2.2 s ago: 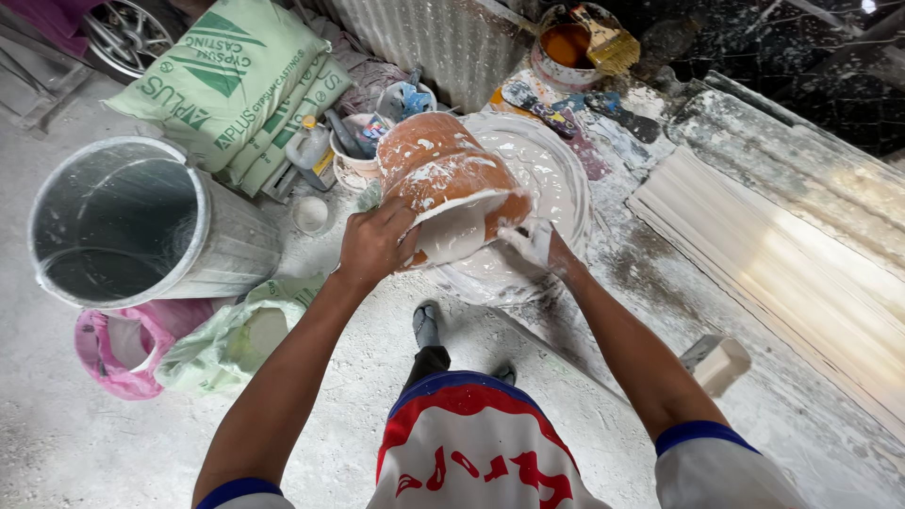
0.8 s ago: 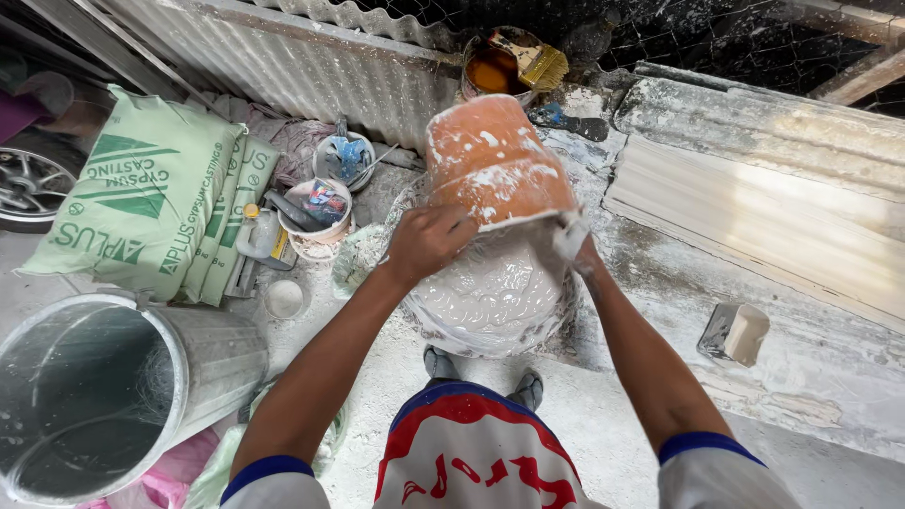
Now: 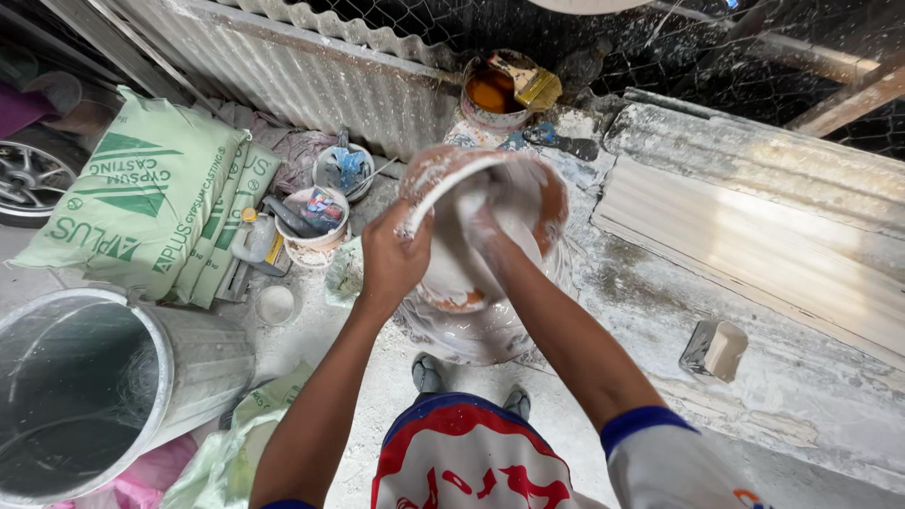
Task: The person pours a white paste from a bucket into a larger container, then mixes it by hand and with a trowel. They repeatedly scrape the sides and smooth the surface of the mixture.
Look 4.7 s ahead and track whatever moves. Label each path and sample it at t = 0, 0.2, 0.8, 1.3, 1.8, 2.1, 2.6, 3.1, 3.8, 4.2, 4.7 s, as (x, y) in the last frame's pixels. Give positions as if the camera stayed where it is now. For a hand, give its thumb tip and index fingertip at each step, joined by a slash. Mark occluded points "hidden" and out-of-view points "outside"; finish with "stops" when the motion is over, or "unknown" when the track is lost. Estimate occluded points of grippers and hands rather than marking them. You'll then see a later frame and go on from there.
orange plastic bucket: (481, 223) (484, 230) (473, 206) (469, 204) (471, 210) (477, 200) (470, 184) (320, 179) (357, 191) (434, 169) (481, 189)
left hand: (429, 215)/(427, 208) (425, 224)/(419, 221) (418, 207)/(410, 207) (416, 201)/(406, 206) (434, 207)/(432, 201) (453, 222)/(447, 218) (448, 227)/(441, 222) (287, 218)/(287, 231) (319, 224)/(312, 230) (401, 199)/(394, 203) (439, 191)/(429, 192)
right hand: (455, 171)/(450, 166) (424, 235)/(423, 220) (445, 184)/(444, 173) (430, 212)/(426, 199) (435, 225)/(430, 217) (503, 177)/(491, 178) (455, 200)/(436, 200) (494, 233)/(476, 238) (483, 214)/(484, 226) (472, 197)/(461, 201) (455, 210)/(446, 205)

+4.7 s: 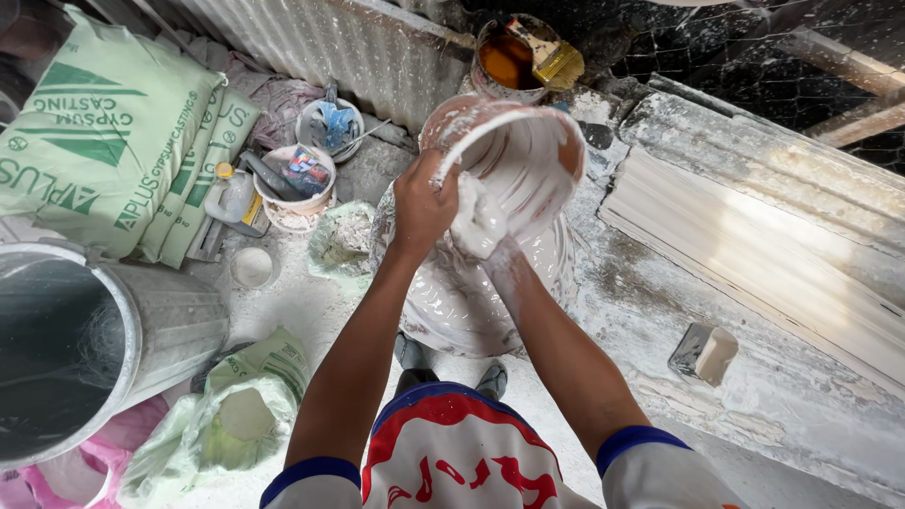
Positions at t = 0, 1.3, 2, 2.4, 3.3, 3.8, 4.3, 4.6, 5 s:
orange plastic bucket: (502, 170) (420, 147) (536, 172) (516, 188) (241, 158) (299, 171) (274, 167) (291, 167) (291, 167)
left hand: (455, 168)/(445, 167) (323, 149)/(317, 164) (492, 203)/(489, 197) (466, 226)/(460, 230) (194, 173)/(197, 184) (255, 168)/(255, 176) (262, 192)/(254, 197) (345, 194)/(343, 181) (376, 216)/(379, 206)
right hand: (462, 186)/(452, 179) (483, 152)/(475, 139) (499, 200)/(492, 205) (519, 192)/(512, 203) (495, 184)/(489, 189) (465, 221)/(448, 229) (458, 262)/(438, 271) (454, 263)/(464, 259) (484, 302)/(494, 277)

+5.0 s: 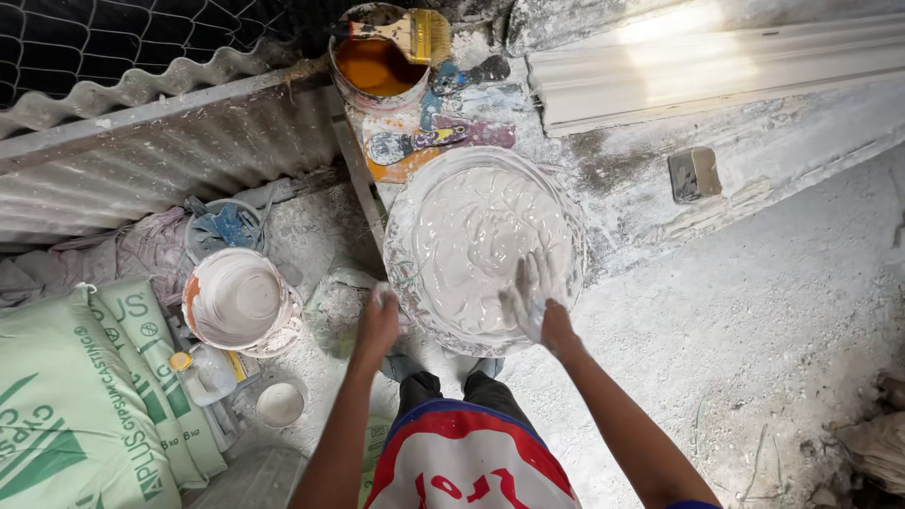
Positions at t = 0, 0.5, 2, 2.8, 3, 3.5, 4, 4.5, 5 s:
left hand: (392, 291)/(380, 279) (404, 309)/(384, 293) (436, 341)/(418, 342) (500, 362)/(472, 363) (501, 364)/(475, 365) (504, 367)/(477, 370) (524, 366)/(518, 366) (394, 303)/(384, 296) (406, 294)/(398, 284)
right hand: (539, 275)/(533, 251) (472, 263)/(486, 228) (532, 288)/(503, 246) (497, 290)/(487, 255) (483, 310)/(458, 274) (435, 306)/(406, 263) (431, 226)/(426, 180) (478, 204)/(477, 187) (485, 181)/(517, 148)

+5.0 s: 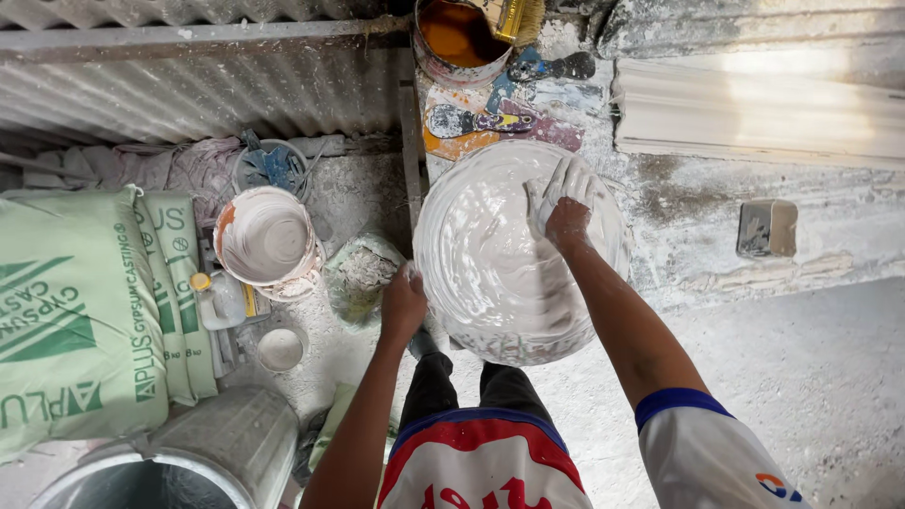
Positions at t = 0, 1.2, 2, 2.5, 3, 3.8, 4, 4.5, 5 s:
left hand: (417, 273)/(413, 261) (443, 336)/(448, 338) (411, 258)/(409, 256) (416, 274)/(416, 269) (417, 273)/(416, 265) (425, 291)/(428, 286) stops
right hand: (529, 182)/(571, 157) (559, 237)/(569, 229) (522, 200)/(559, 172) (484, 204)/(493, 161) (488, 177)/(519, 141) (469, 261)/(481, 215) (474, 249)/(490, 207) (505, 254)/(532, 219) (506, 260)/(537, 224)

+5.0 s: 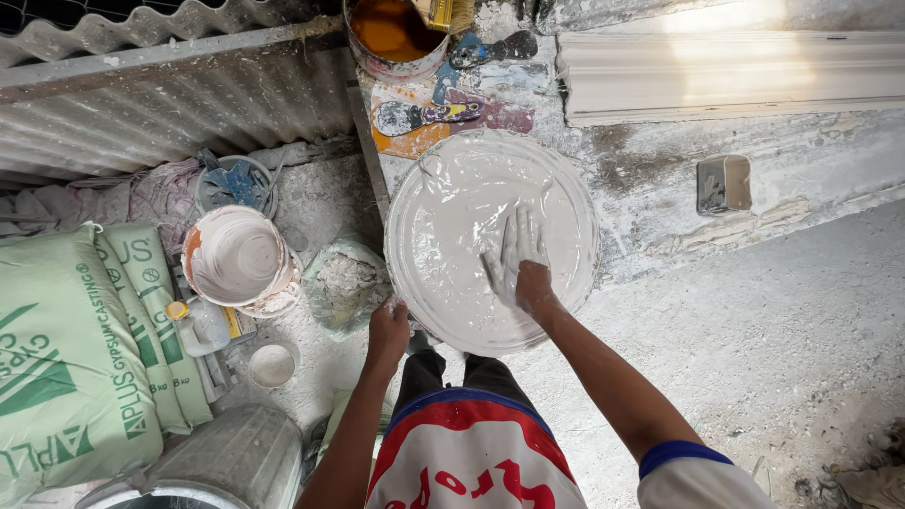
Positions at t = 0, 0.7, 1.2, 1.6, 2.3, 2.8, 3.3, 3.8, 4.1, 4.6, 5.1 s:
purple flat scraper: (493, 115) (493, 115) (493, 115) (493, 115) (493, 115) (493, 115) (502, 118) (523, 98) (601, 87) (561, 257) (525, 324)
left hand: (401, 301)/(400, 293) (404, 301)/(406, 295) (405, 303)/(404, 296) (402, 306)/(405, 300) (399, 304)/(400, 296) (404, 326)/(409, 335) (484, 105)/(488, 103) (522, 79)/(521, 59) (572, 74)/(568, 52) (510, 237)/(490, 219) (526, 353)/(517, 317)
right hand: (476, 258)/(503, 217) (460, 281)/(471, 235) (460, 266)/(472, 223) (511, 154)/(497, 169) (468, 160)/(476, 142) (550, 205)/(573, 190) (574, 220)/(561, 242) (595, 243)/(585, 247) (601, 227)/(613, 205) (582, 251)/(556, 255) (548, 298)/(527, 272)

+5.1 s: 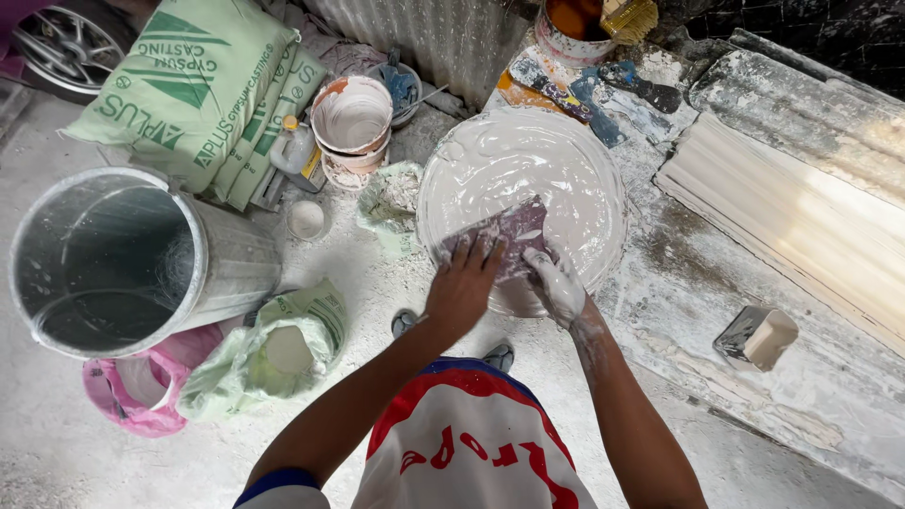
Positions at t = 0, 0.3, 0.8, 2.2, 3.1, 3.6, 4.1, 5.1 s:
purple flat scraper: (498, 239) (440, 187) (445, 205) (481, 254) (496, 265) (495, 273) (508, 279) (446, 220)
left hand: (480, 273)/(498, 239) (403, 204)/(423, 190) (410, 226)/(428, 208) (451, 277)/(466, 251) (471, 295)/(480, 270) (482, 307)/(486, 275) (492, 313)/(495, 286) (439, 243)/(432, 234)
right hand: (533, 255)/(539, 239) (504, 292)/(483, 295) (510, 314)/(497, 313) (506, 322)/(504, 324) (533, 313)/(527, 327) (512, 318)/(504, 319) (506, 337)/(501, 332) (533, 327)/(522, 331)

